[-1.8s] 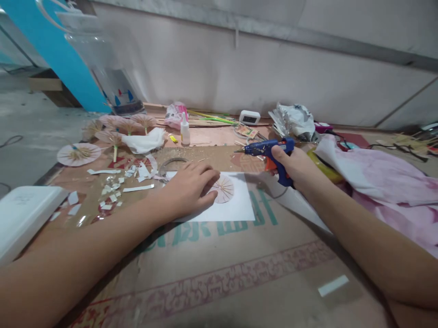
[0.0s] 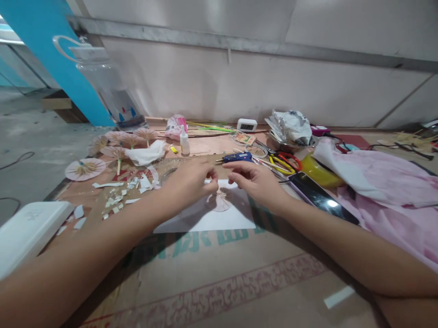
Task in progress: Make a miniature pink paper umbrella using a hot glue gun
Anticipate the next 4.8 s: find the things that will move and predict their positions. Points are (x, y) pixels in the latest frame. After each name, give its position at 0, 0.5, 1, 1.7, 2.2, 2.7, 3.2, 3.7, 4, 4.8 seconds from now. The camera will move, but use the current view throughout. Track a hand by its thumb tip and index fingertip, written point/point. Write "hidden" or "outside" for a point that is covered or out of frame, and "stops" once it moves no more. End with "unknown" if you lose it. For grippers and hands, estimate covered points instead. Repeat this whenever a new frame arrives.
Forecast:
thin bamboo rib: (216, 178) (226, 184) (226, 186) (224, 200) (224, 201) stops
left hand: (214, 181)/(213, 184) (227, 189)/(225, 195) (223, 185)/(219, 190) (219, 202)/(220, 187) (217, 201)/(221, 184) (217, 202)/(220, 186) (217, 203)/(220, 187) (218, 202)/(222, 187) (218, 202)/(222, 184) (218, 202)/(224, 188)
right hand: (228, 175)/(221, 170) (226, 181)/(229, 184) (226, 180)/(228, 182) (224, 195)/(225, 198) (224, 196)/(224, 201) (223, 197)/(222, 201) (222, 199)/(221, 201) (223, 197)/(221, 200) (226, 194)/(218, 198) (231, 193)/(220, 196)

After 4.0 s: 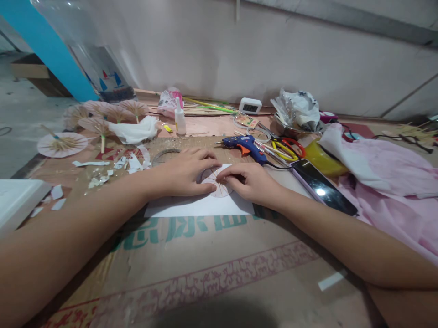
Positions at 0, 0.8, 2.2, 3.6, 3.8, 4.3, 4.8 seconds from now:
left hand: (216, 187)/(221, 168) (216, 186)/(223, 173) (215, 186)/(222, 172) (208, 171)/(209, 177) (214, 174)/(209, 178) (208, 151)/(206, 157) (185, 112)/(182, 124)
right hand: (225, 178)/(216, 183) (231, 177)/(219, 181) (232, 185)/(221, 194) (232, 169)/(226, 167) (231, 171)/(224, 170) (230, 174)/(224, 173) (230, 175)/(224, 174)

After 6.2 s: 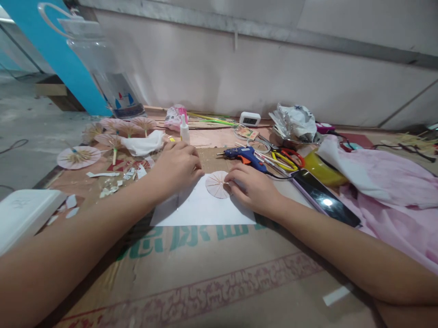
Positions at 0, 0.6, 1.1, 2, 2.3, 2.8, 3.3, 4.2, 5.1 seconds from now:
blue hot glue gun: (242, 154) (242, 154) (242, 154) (242, 154) (242, 154) (243, 154) (243, 155) (267, 154) (256, 177)
left hand: (204, 171)/(198, 171) (203, 154)/(199, 158) (206, 163)/(199, 164) (163, 69)/(163, 84) (181, 136)/(178, 143) (192, 143)/(196, 149) (216, 179)/(219, 177) (209, 181)/(212, 180) (216, 186)/(220, 180)
right hand: (229, 183)/(226, 184) (228, 184)/(225, 186) (228, 184)/(225, 186) (228, 185)/(224, 187) (228, 184)/(224, 186) (249, 159)/(244, 154) (251, 165)/(252, 160) (261, 170)/(260, 171) (248, 190)/(256, 188)

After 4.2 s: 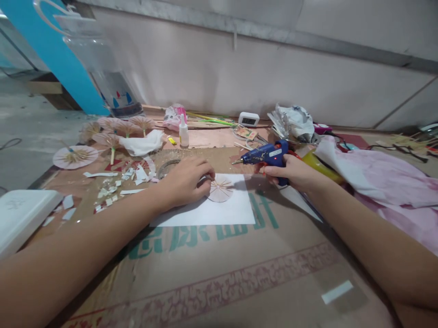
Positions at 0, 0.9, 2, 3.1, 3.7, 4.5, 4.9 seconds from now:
blue hot glue gun: (266, 154) (255, 177) (249, 192) (252, 185) stops
left hand: (208, 182)/(211, 180) (216, 186)/(219, 180) stops
right hand: (260, 171)/(259, 171) (247, 190)/(255, 188) (244, 201)/(254, 196) (244, 198)/(254, 196) (245, 198)/(256, 198) (246, 199)/(250, 196) (247, 199)/(251, 196)

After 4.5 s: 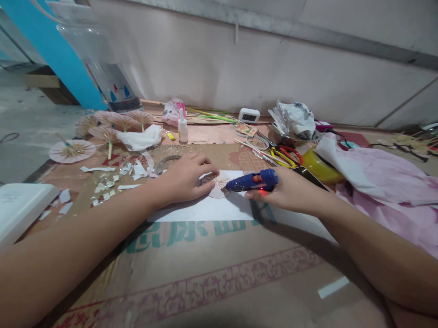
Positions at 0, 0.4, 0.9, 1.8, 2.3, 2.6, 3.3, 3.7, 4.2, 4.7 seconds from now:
blue hot glue gun: (253, 181) (254, 182) (255, 182) (254, 182) (256, 183) (256, 183) (257, 185) (259, 187) (267, 143) (232, 142)
left hand: (215, 183)/(217, 176) (215, 183)/(217, 176) (215, 183)/(217, 176) (215, 183)/(217, 176) (215, 183)/(217, 176) (215, 183)/(217, 176) (215, 183)/(218, 176) (214, 182)/(218, 175) (213, 177)/(216, 172) (180, 162)/(175, 169)
right hand: (245, 195)/(249, 192) (246, 195)/(250, 192) (246, 196)/(254, 195) (245, 195)/(249, 191) (247, 198)/(252, 195) (248, 199)/(255, 196) (248, 200)/(257, 198) (250, 202)/(257, 198) (266, 135)/(267, 154) (223, 139)/(233, 139)

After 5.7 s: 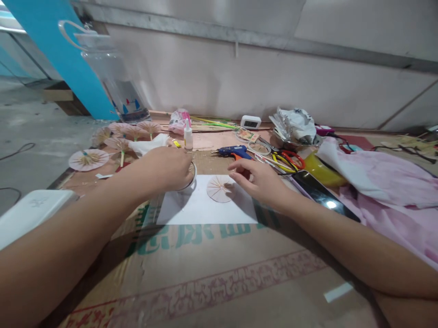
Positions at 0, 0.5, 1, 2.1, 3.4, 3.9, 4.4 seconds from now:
thin bamboo rib: hidden (221, 166) (227, 173) (227, 191) (225, 194) stops
left hand: (188, 170)/(182, 172) (215, 168)/(209, 174) (226, 178)/(221, 186) (220, 186)/(223, 179) stops
right hand: (230, 174)/(227, 171) (234, 167)/(229, 167) (231, 174)/(230, 173) (225, 184)/(226, 192) (225, 188)/(225, 195) (224, 189)/(225, 196) (222, 189)/(222, 194)

